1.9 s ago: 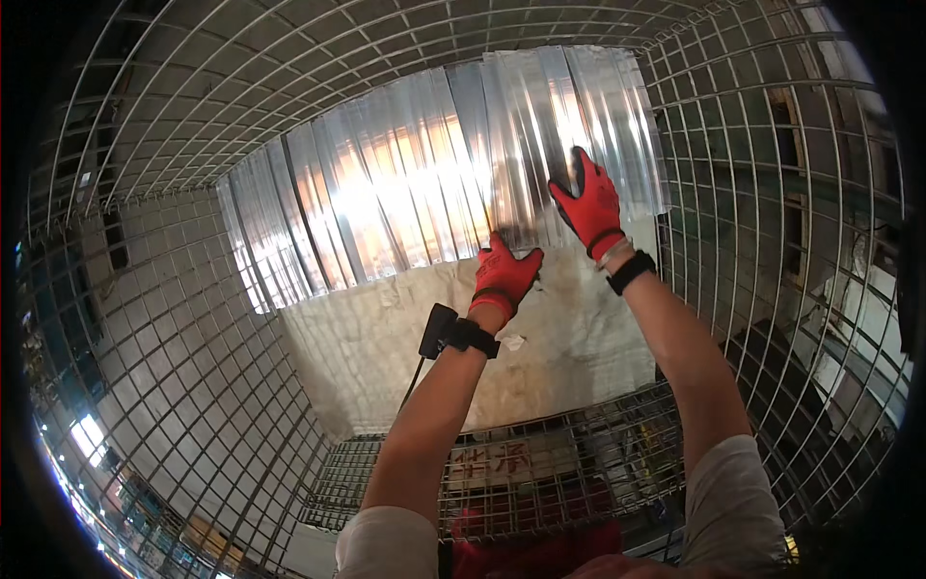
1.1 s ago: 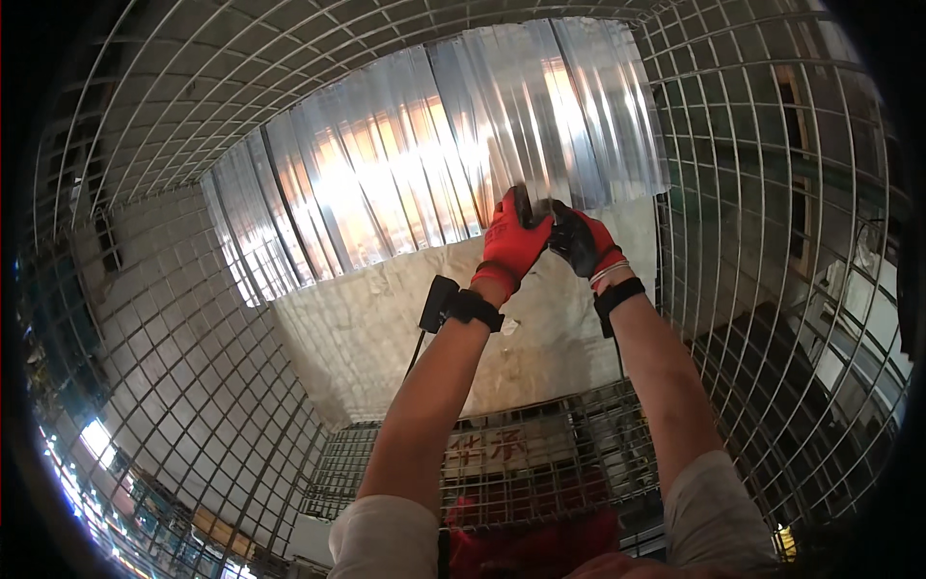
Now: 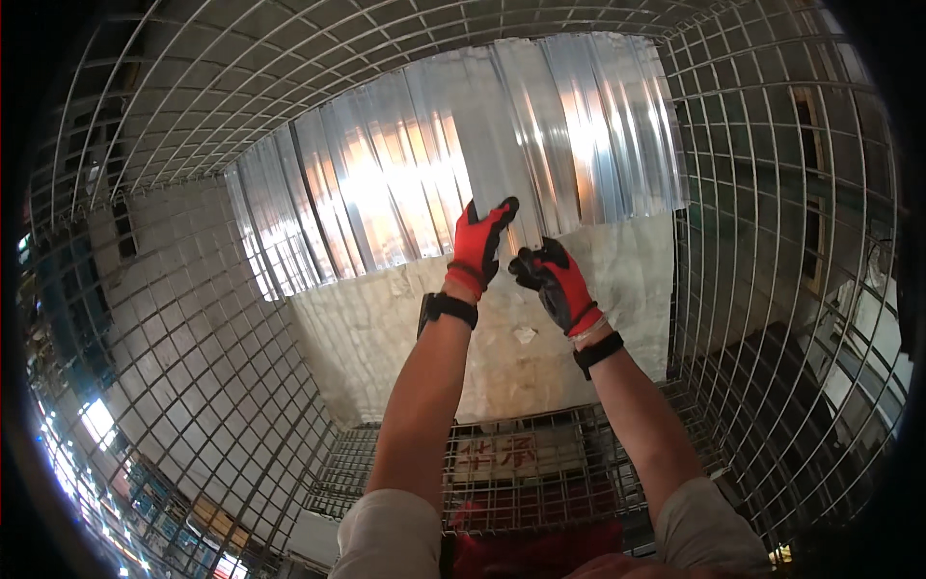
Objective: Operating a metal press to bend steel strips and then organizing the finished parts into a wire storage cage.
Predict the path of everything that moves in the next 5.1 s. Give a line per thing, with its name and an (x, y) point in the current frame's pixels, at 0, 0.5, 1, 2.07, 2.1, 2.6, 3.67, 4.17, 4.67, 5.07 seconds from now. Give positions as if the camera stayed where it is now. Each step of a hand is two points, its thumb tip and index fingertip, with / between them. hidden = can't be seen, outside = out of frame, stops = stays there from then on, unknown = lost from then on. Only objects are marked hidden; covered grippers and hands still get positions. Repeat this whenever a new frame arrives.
shiny steel strip bundle: (495, 145) (519, 146) (519, 146) (527, 138) (526, 139) (484, 152) (484, 152) (484, 152) (484, 152) hidden
left hand: (506, 206)/(503, 197) (503, 251)/(511, 262) (488, 252)/(506, 249) (488, 220)/(516, 222) (485, 222)/(513, 225) (438, 246)/(474, 246) (457, 445)/(471, 421) outside outside outside/(239, 552)
right hand: (534, 258)/(530, 253) (566, 256)/(554, 250) (570, 255)/(562, 255) (577, 226)/(565, 226) (580, 227)/(567, 227) (603, 231)/(596, 233) (494, 466)/(461, 445) outside outside outside

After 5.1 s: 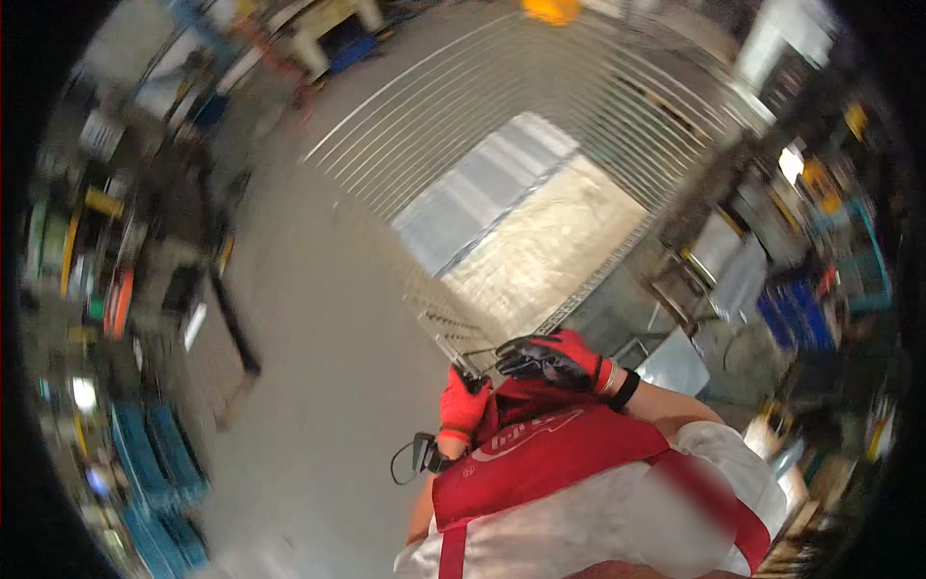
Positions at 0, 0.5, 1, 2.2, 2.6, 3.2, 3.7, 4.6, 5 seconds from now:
flat steel strip: hidden hidden hidden hidden hidden (742, 288) (741, 287) (779, 272) (768, 286)
left hand: (486, 384)/(453, 363) (477, 424)/(466, 408) (505, 431)/(478, 424) (654, 433)/(642, 431) (670, 354)/(656, 348) (663, 327)/(655, 327) (704, 301)/(696, 296) (753, 302)/(755, 299) (750, 295)/(750, 288)
right hand: (544, 363)/(512, 349) (582, 407)/(566, 397) (580, 489)/(591, 494) (692, 450)/(691, 449) (700, 408)/(699, 410) (714, 395)/(713, 392) (732, 310)/(741, 319) (759, 321)/(765, 311) (777, 294)/(775, 290)

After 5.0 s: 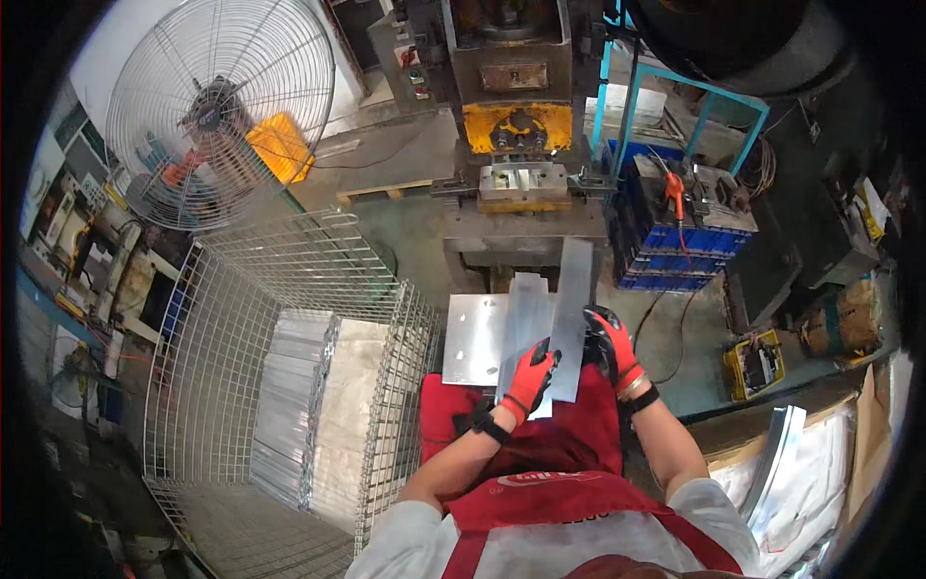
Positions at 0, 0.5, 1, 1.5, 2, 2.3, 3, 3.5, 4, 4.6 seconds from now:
flat steel strip: (570, 320) (552, 278) (530, 258) (529, 253) (530, 251) (530, 253) (531, 251) (548, 335) (528, 263) (532, 253)
left hand: (555, 354)/(554, 339) (553, 348)/(560, 352) (531, 309)/(541, 317) (531, 296)/(540, 302) (530, 294)/(540, 300) (530, 295)/(539, 300) (532, 298)/(538, 302) (473, 366)/(472, 335) (520, 321)/(535, 320) (529, 293)/(542, 302)
right hand: (590, 318)/(587, 313) (565, 289)/(561, 283) (546, 257)/(543, 253) (542, 263)/(532, 265) (537, 258)/(537, 270) (538, 260)/(532, 267) (543, 262)/(535, 260) (552, 347)/(549, 332) (537, 245)/(530, 247) (540, 251)/(531, 248)

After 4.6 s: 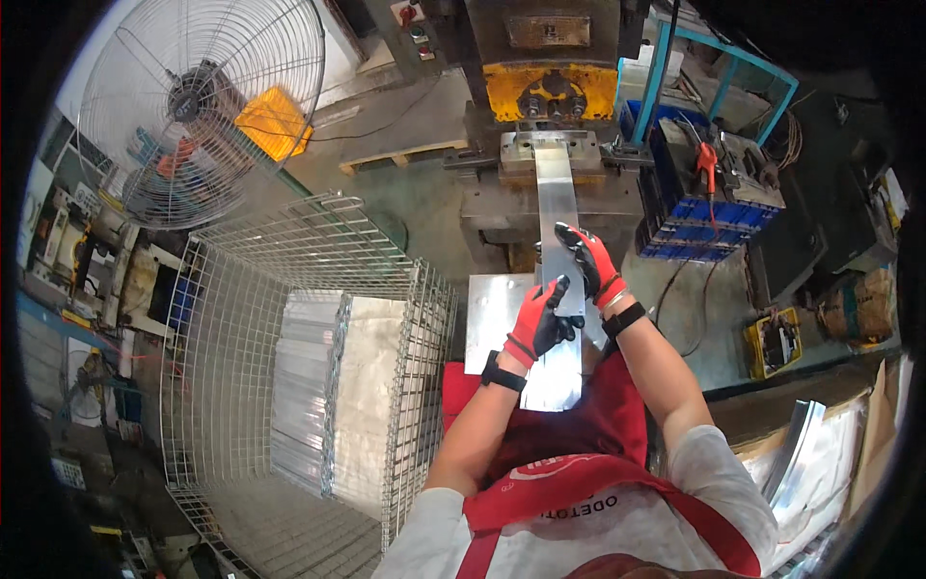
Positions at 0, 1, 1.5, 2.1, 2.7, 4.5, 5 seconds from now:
flat steel strip: (560, 234) (558, 233) (557, 231) (498, 317) (488, 332) stops
flat steel strip: hidden hidden hidden (547, 332) (556, 326) (558, 232) (558, 233)
left hand: (559, 282)/(572, 290) (559, 279)/(570, 286) (560, 278)/(571, 281) (498, 382)/(495, 372) (484, 384)/(459, 376) (550, 275)/(563, 276) (558, 276)/(567, 284)
right hand: (568, 231)/(557, 226) (566, 233)/(558, 234) (565, 231)/(557, 231) (565, 339)/(553, 332) (554, 346)/(587, 314) (565, 237)/(558, 244) (566, 238)/(559, 240)

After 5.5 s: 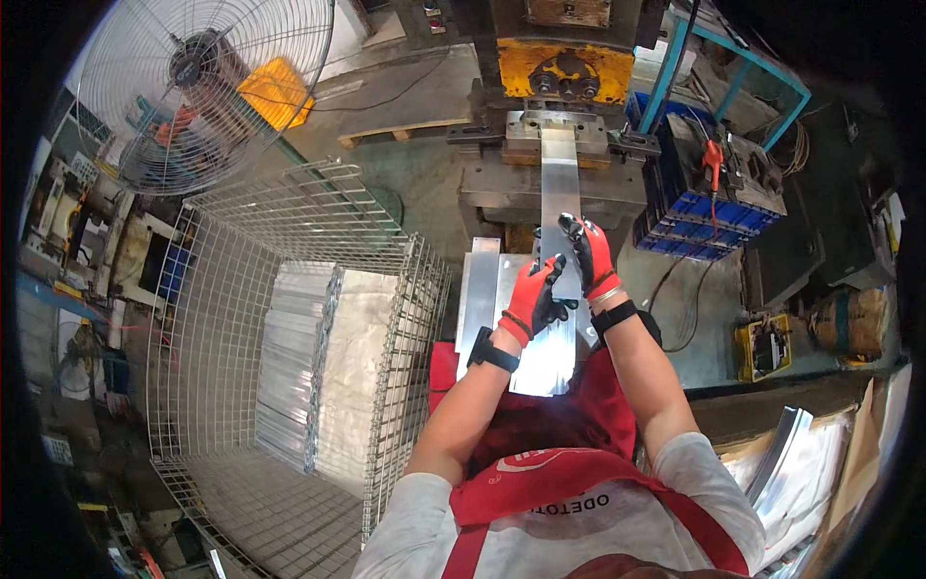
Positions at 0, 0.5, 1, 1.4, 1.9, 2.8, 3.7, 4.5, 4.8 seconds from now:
flat steel strip: (561, 213) (559, 214) (563, 213) (588, 244) (560, 265) (561, 214) (561, 213) (588, 253) (559, 281)
left hand: (560, 257)/(560, 269) (560, 257)/(560, 266) (556, 263)/(562, 267) (568, 316)/(567, 307) (497, 302)/(469, 264) (552, 265)/(560, 264) (557, 263)/(561, 267) (545, 337)/(569, 323) (549, 387)/(556, 360)
right hand: (567, 223)/(559, 224) (566, 222)/(559, 224) (573, 226)/(566, 221) (601, 262)/(614, 209) (574, 292)/(576, 273) (571, 204)/(565, 212) (567, 208)/(565, 216) (595, 270)/(575, 263) (572, 316)/(540, 303)

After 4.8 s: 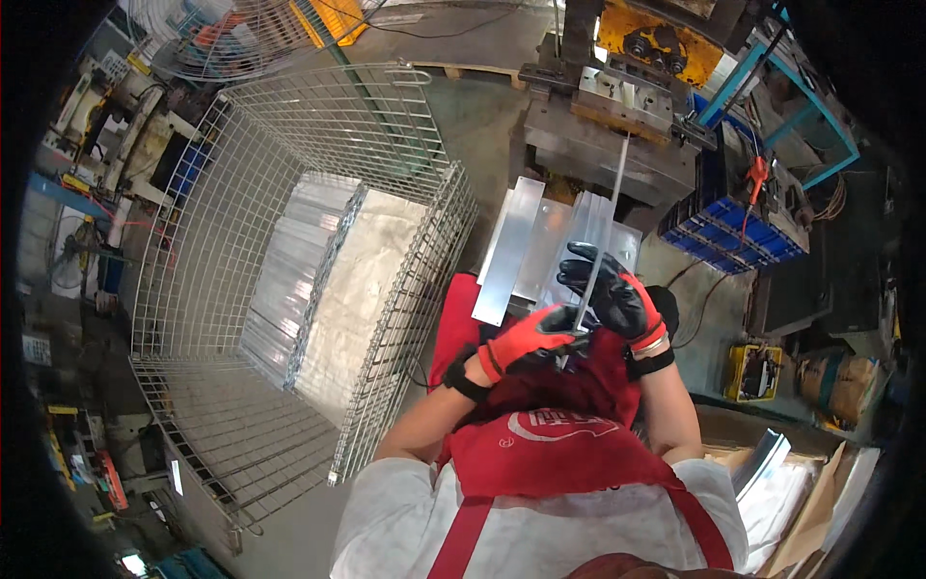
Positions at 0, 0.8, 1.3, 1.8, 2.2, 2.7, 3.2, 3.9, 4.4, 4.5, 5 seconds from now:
flat steel strip: (605, 234) (504, 243) stops
flat steel strip: hidden (574, 270) (575, 269) (580, 271) (628, 226) (620, 174) stops
left hand: (572, 337)/(583, 312) (507, 307)/(477, 277) (544, 305)/(524, 278) (558, 320)/(549, 295) (594, 307)/(603, 297) (611, 243)/(619, 245) (607, 218)/(612, 231) (612, 214)/(612, 225) stops
right hand: (616, 268)/(585, 249) (572, 292)/(613, 264) (580, 273)/(608, 263) (602, 273)/(617, 273) (641, 237)/(639, 226) (625, 178)/(622, 172) (622, 177)/(621, 173) (626, 176)/(621, 176) (626, 174)/(621, 168) (626, 181)/(616, 171) (621, 176)/(617, 191)

